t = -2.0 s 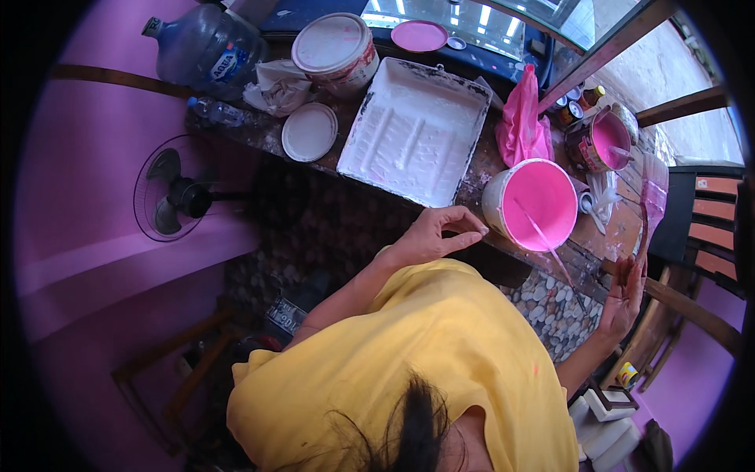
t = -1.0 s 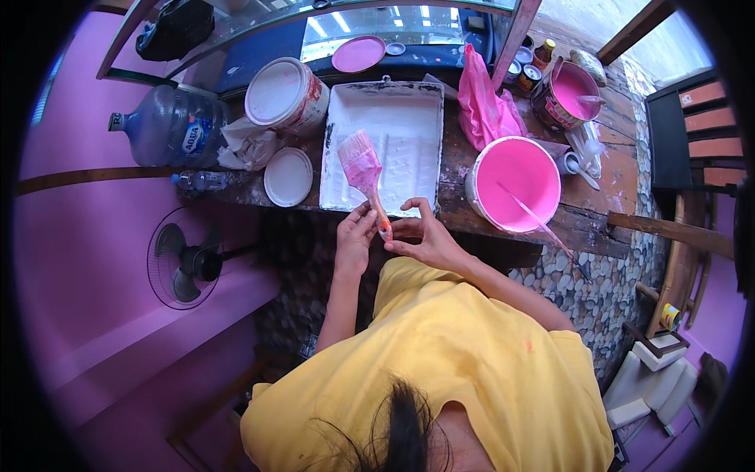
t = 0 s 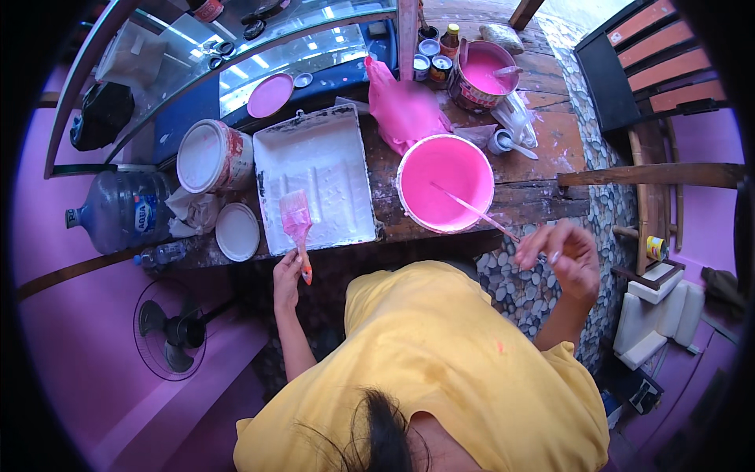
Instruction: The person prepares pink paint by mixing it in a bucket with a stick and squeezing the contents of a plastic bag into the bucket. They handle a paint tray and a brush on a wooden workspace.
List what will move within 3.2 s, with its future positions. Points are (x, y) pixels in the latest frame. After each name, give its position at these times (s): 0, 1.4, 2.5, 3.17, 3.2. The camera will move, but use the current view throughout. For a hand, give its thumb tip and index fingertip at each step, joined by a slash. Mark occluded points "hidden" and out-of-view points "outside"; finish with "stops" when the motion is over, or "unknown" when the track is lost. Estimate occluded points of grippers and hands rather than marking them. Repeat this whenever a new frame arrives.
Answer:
wide paintbrush with orange-tipped handle: (300, 230) (311, 263) (436, 340) (430, 400) (431, 405)
left hand: (300, 255)/(303, 247) (324, 293)/(327, 280) (454, 354)/(449, 342) (452, 402)/(449, 396) (452, 406)/(451, 400)
right hand: (559, 259)/(552, 253) (561, 179)/(555, 182) (479, 324)/(475, 318) (460, 407)/(459, 399) (461, 407)/(461, 400)

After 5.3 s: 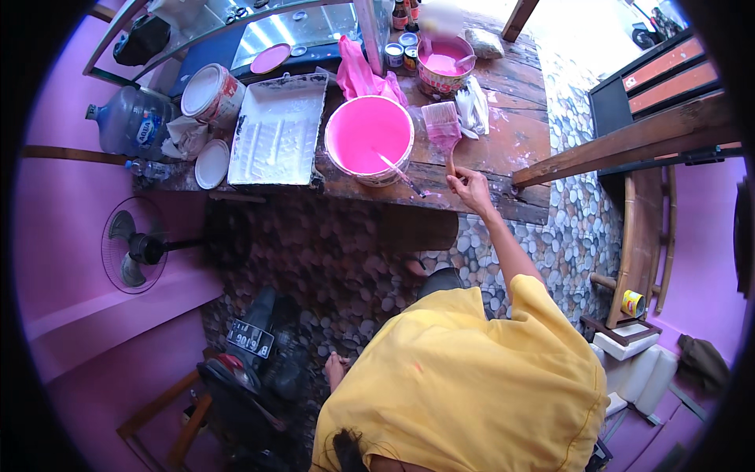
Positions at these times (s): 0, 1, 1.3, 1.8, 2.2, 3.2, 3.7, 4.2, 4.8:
wide paintbrush with orange-tipped handle: (446, 137) (487, 55) (445, 43) (427, 54) stops
pink paint-covered brush: (427, 47) (427, 47) (427, 47) (427, 47) (427, 47) (458, 45) (457, 44) (460, 38) hidden
left hand: (333, 352)/(341, 358) (346, 356)/(347, 354) (352, 358)/(354, 357) (373, 367)/(374, 366) (358, 358)/(360, 356) stops
right hand: (452, 178)/(451, 172) (473, 94)/(465, 97) (430, 67)/(423, 69) (443, 73)/(442, 83) (444, 78)/(453, 89) (496, 32)/(501, 32) (490, 26)/(493, 25) (471, 31)/(477, 29) (451, 82)/(448, 69)

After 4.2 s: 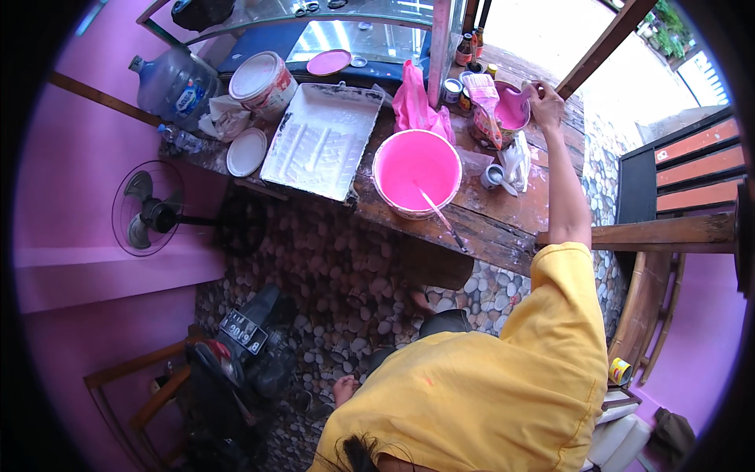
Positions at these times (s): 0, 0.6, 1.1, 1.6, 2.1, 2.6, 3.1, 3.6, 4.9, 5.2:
long thin stirring stick with dark handle: (442, 218) (442, 218) (442, 218) (442, 218) (442, 218) (442, 218) (442, 218) (442, 218) (432, 206) (439, 200)
left hand: (351, 376)/(352, 375) (350, 374)/(351, 372) (353, 373)/(353, 371) (351, 370)/(351, 368) (353, 369)/(353, 368) (354, 371)/(354, 370) (353, 363)/(354, 361) (353, 362)/(353, 360) (447, 229)/(460, 215) (430, 204)/(441, 196)
right hand: (529, 85)/(534, 84) (499, 131)/(499, 118) (512, 110)/(513, 105) (561, 98)/(559, 104) (533, 101)/(536, 101) (557, 99)/(557, 101) (538, 93)/(539, 87) (551, 88)/(555, 90) (513, 126)/(511, 120) (557, 108)/(562, 103)

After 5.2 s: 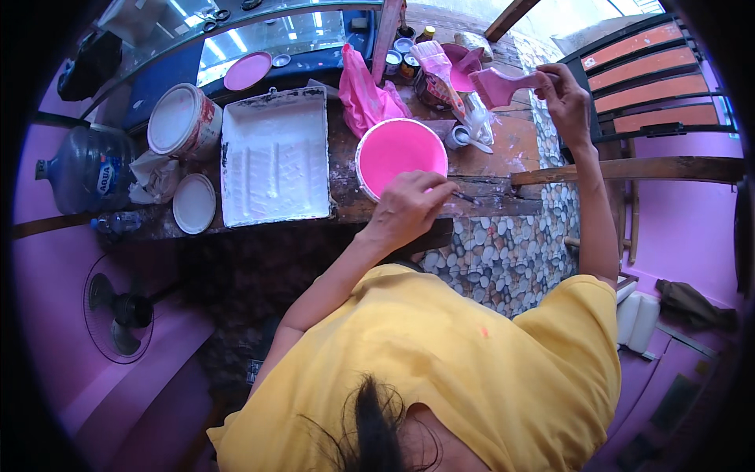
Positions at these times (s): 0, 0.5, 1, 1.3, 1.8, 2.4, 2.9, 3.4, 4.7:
pink paint-covered brush: (501, 86) (402, 152) (396, 162) (402, 180) (399, 155) (395, 162) (376, 167) (374, 164) (389, 169)
long thin stirring stick with dark handle: (444, 189) (370, 186) (368, 204) (364, 201) (360, 187) (350, 153) (466, 15) (460, 49) (465, 77)
left hand: (443, 199)/(452, 189) (367, 192)/(373, 182) (362, 209)/(366, 203) (358, 208)/(361, 202) (353, 196)/(358, 190) (339, 154)/(341, 148) (448, 1)/outside (452, 48)/(448, 33) (307, 262)/(307, 249)
right hand: (535, 76)/(537, 70) (419, 146)/(423, 135) (398, 164)/(398, 161) (406, 186)/(403, 183) (404, 160)/(397, 154) (401, 169)/(400, 167) (386, 177)/(382, 171) (386, 172)/(384, 173) (393, 174)/(391, 172)

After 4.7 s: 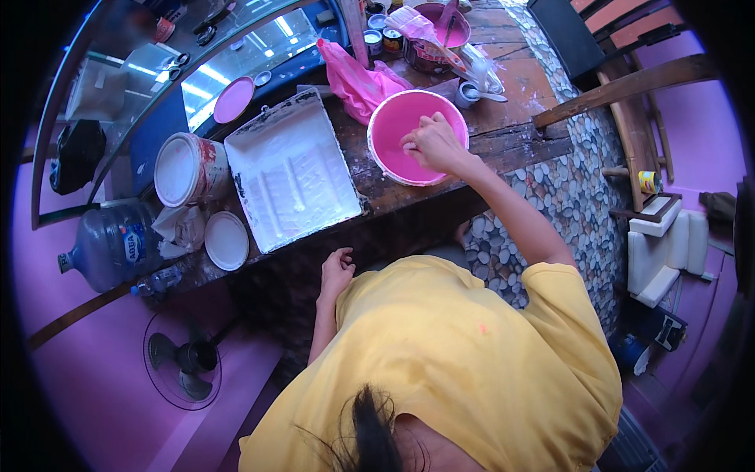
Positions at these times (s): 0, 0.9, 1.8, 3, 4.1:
pink paint-covered brush: (408, 147) hidden (402, 180) stops
knotted plastic bag of white paint: (481, 71) (481, 71) (465, 69) (488, 70) (483, 60)
left hand: (353, 263)/(350, 251) (333, 266)/(329, 262) (339, 291)/(335, 287) (339, 276)/(333, 272) (331, 300)/(325, 294)
right hand: (414, 152)/(410, 150) (420, 143)/(421, 144) (481, 66)/(483, 59) (451, 41)/(449, 27) (493, 60)/(491, 56)

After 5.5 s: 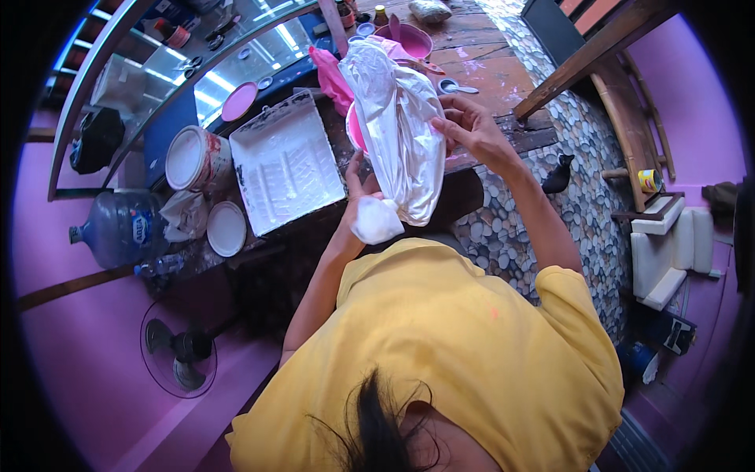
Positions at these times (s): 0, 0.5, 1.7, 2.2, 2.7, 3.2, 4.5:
knotted plastic bag of white paint: (395, 136) (411, 154) (397, 93) (384, 89) (385, 86) (382, 98) (361, 94)
left hand: (384, 189)/(363, 146) (378, 178)/(369, 165) (349, 62)/(361, 56) (357, 62)/(361, 57) (360, 61)/(376, 45) (380, 69)/(385, 51) (357, 81)/(367, 86)
right hand: (438, 121)/(430, 107) (440, 125)/(429, 123) (412, 61)/(411, 55) (384, 69)/(391, 48) (389, 70)/(389, 53) (379, 100)/(392, 47) (372, 100)/(364, 80)

